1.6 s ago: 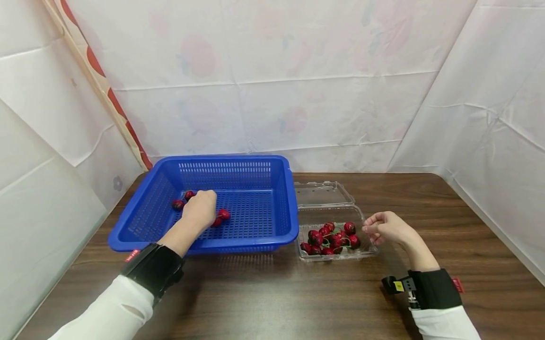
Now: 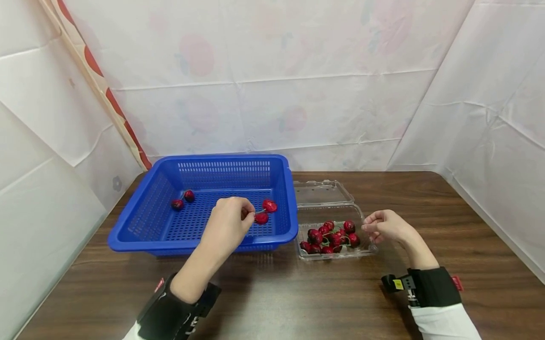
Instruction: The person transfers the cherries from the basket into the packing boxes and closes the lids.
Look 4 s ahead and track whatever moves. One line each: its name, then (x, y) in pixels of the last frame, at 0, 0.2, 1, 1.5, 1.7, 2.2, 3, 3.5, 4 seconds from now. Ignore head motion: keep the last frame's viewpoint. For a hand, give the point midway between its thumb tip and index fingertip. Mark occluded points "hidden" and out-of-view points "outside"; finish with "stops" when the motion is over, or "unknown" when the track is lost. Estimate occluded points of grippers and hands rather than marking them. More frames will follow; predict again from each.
bunch of red cherries: (267, 211) (276, 211) (311, 216) (323, 220) (325, 223) (329, 226) hidden hidden hidden
left hand: (246, 216) (256, 218) (293, 224) (304, 229) (307, 231) (308, 229) (311, 228) (311, 225) (317, 228)

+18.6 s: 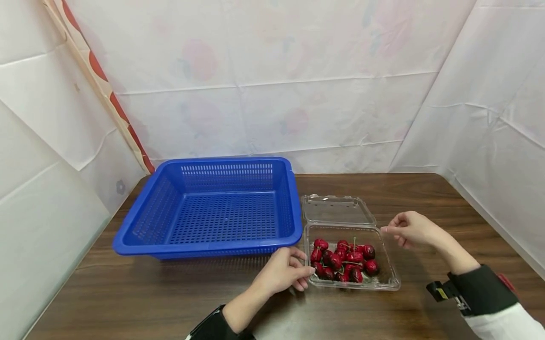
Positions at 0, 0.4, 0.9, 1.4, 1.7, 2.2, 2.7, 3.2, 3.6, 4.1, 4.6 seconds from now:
clear plastic clamshell box: (346, 244) (346, 244) (346, 243) (347, 239) (347, 237) (348, 233) (350, 236) (352, 243) (354, 248) (353, 254) (352, 255)
left hand: (306, 267) (305, 267) (306, 266) (305, 266) (305, 266) (305, 266) (303, 266) (314, 226) (337, 205) (356, 222) (356, 251)
right hand: (380, 233) (370, 219) (366, 218) (367, 216) (369, 214) (374, 215) (376, 219) (378, 226) (380, 228) (383, 233) (390, 237)

